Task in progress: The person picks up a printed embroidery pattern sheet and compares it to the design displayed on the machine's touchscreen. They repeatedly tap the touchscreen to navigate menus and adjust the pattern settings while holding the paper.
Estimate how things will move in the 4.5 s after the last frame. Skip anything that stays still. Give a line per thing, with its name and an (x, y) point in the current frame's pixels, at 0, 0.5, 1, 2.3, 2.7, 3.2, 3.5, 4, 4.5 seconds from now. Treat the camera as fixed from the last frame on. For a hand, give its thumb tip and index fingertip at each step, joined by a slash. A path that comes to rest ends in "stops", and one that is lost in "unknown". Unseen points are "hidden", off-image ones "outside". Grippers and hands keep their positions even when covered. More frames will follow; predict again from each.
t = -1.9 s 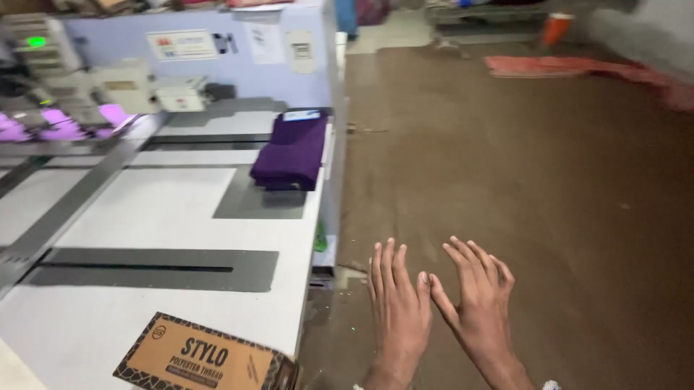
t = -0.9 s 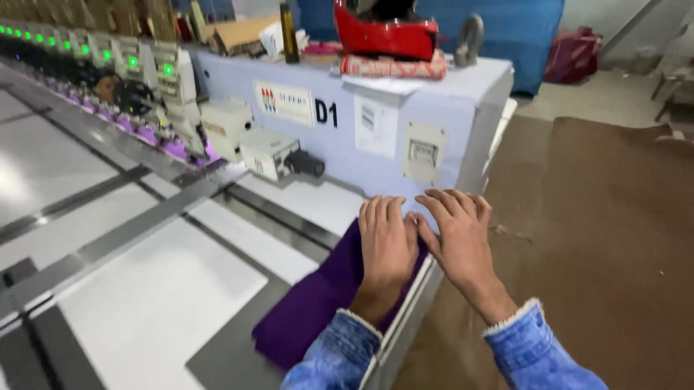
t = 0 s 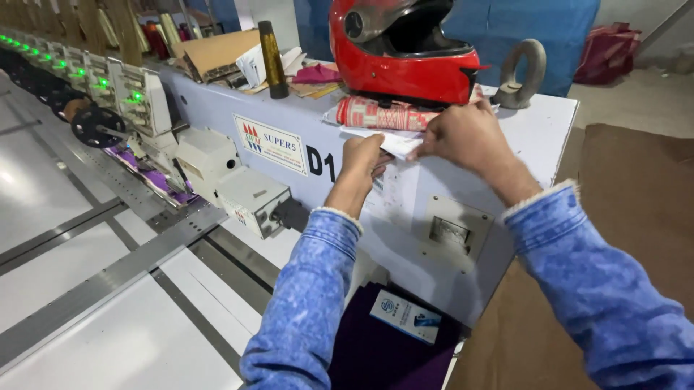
printed embroidery pattern sheet: (390, 141) (400, 140) (372, 156) outside hidden hidden hidden hidden hidden
left hand: (386, 132)/(376, 139) (386, 132)/(387, 142) (331, 155)/(334, 157) outside unknown
right hand: (413, 154)/(430, 150) (422, 123)/(417, 113) (424, 122)/(419, 116) outside unknown

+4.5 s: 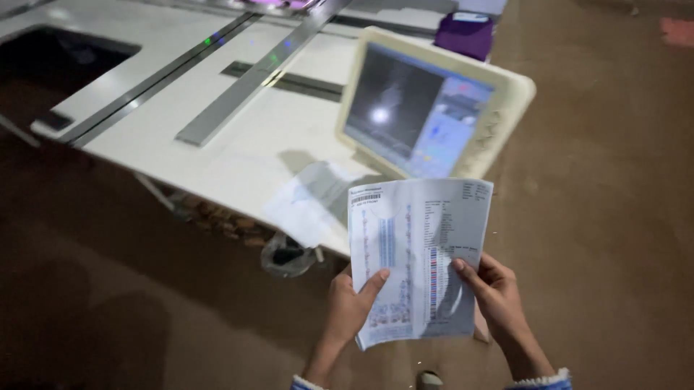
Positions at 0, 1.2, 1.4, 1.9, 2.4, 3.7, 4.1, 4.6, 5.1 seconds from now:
printed embroidery pattern sheet: (418, 260) (323, 163) (324, 162) (308, 158) (311, 170) (294, 185) (302, 187) (300, 179) (302, 169)
left hand: (386, 273)/(384, 265) (303, 157)/(309, 158) (303, 153)/(309, 156) (290, 148)/(294, 151) (291, 162)/(294, 164) (270, 170)/(280, 179) (281, 171)/(288, 175) (282, 167)/(292, 171) (281, 157)/(285, 158)
right hand: (456, 264)/(451, 253) (345, 171)/(349, 176) (358, 185)/(363, 184) (388, 196)/(419, 181) (378, 208)/(415, 185) (316, 204)/(314, 214) (323, 203)/(323, 207) (323, 192)/(321, 197) (390, 139)/(419, 122)

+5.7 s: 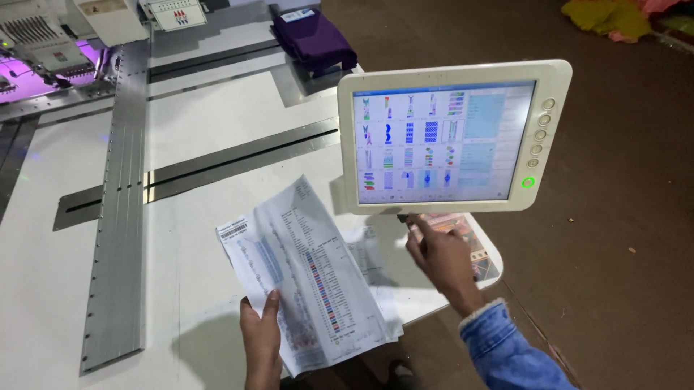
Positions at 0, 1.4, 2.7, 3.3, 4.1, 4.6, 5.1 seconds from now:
printed embroidery pattern sheet: (306, 276) (318, 280) (356, 284) (349, 286) (320, 281) (315, 278) (322, 271)
left hand: (272, 291)/(261, 287) (283, 297)/(275, 294) (326, 297)/(329, 290) (325, 302)/(323, 287) (299, 295)/(296, 290) (293, 293)/(289, 288) (298, 288)/(294, 283)
right hand: (411, 236)/(409, 221) (393, 239)/(388, 238) (398, 272)/(391, 279) (388, 273)/(381, 279) (388, 250)/(387, 224) (369, 235)/(367, 199) (389, 243)/(385, 205)

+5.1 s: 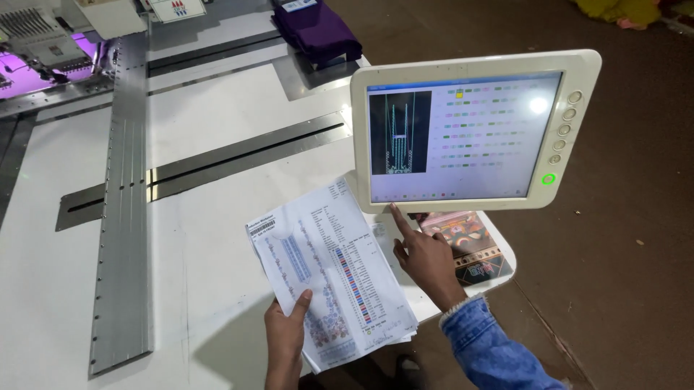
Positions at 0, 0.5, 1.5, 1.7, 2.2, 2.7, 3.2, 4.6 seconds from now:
printed embroidery pattern sheet: (332, 273) (329, 279) (344, 295) (348, 287) (355, 272) (339, 269) (330, 270) (317, 268)
left hand: (308, 290)/(304, 285) (305, 295)/(301, 289) (323, 314)/(322, 300) (328, 307)/(323, 292) (337, 295)/(330, 284) (316, 290)/(315, 278) (304, 293)/(305, 283) (297, 289)/(290, 283)
right hand: (400, 243)/(395, 204) (398, 242)/(395, 201) (384, 282)/(379, 290) (388, 274)/(383, 285) (399, 261)/(387, 267) (386, 263)/(379, 268) (379, 270)/(371, 275) (376, 265)/(383, 258)

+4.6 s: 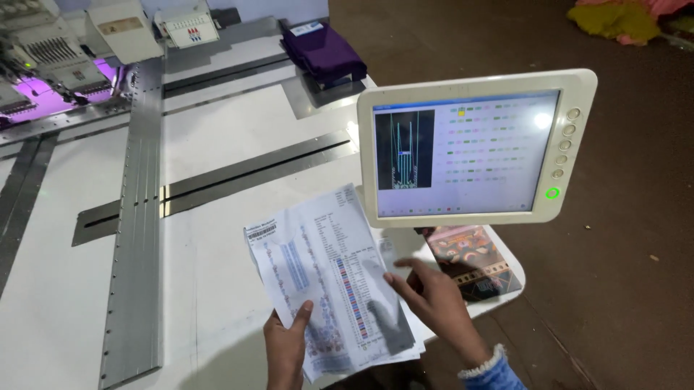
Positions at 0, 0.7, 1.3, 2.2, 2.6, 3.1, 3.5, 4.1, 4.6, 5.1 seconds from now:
printed embroidery pattern sheet: (329, 282) (344, 286) (343, 290) (333, 286) (332, 286) (321, 285) (303, 279) (316, 279) (329, 283) (333, 284)
left hand: (309, 302)/(302, 297) (325, 303)/(319, 297) (323, 305)/(318, 298) (312, 307)/(303, 299) (312, 306)/(304, 295) (303, 304)/(295, 301) (288, 299)/(282, 295) (299, 301)/(291, 295) (310, 304)/(303, 294) (314, 306)/(306, 296)
right hand: (388, 277)/(394, 270) (396, 288)/(407, 301) (394, 291)/(405, 306) (389, 290)/(390, 300) (389, 286)/(389, 298) (394, 272)/(389, 268) (413, 258)/(420, 221) (411, 261)/(419, 222) (375, 282)/(380, 300) (379, 285)/(380, 299)

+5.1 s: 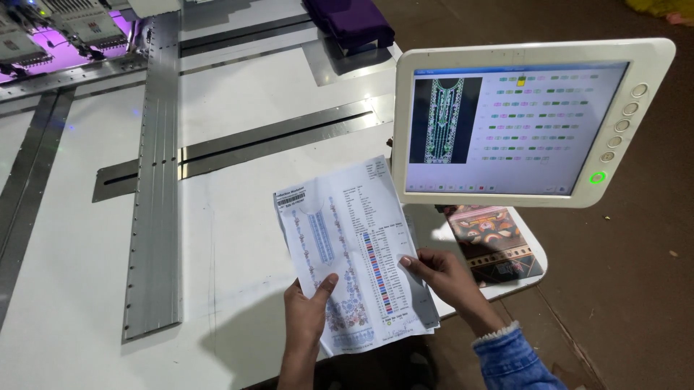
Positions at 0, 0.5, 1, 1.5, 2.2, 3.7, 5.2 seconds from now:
printed embroidery pattern sheet: (355, 256) (336, 254) (326, 250) (334, 255) (343, 255) (332, 248) (339, 259)
left hand: (336, 275)/(327, 265) (320, 274)/(311, 270) (311, 270)/(303, 264) (316, 273)/(308, 267) (325, 277)/(316, 268) (316, 270)/(307, 263) (325, 281)/(317, 275)
right hand: (402, 259)/(401, 274) (419, 246)/(417, 231) (454, 228)/(470, 193) (431, 239)/(423, 247) (392, 261)/(396, 278) (406, 235)/(416, 190) (431, 242)/(432, 220)

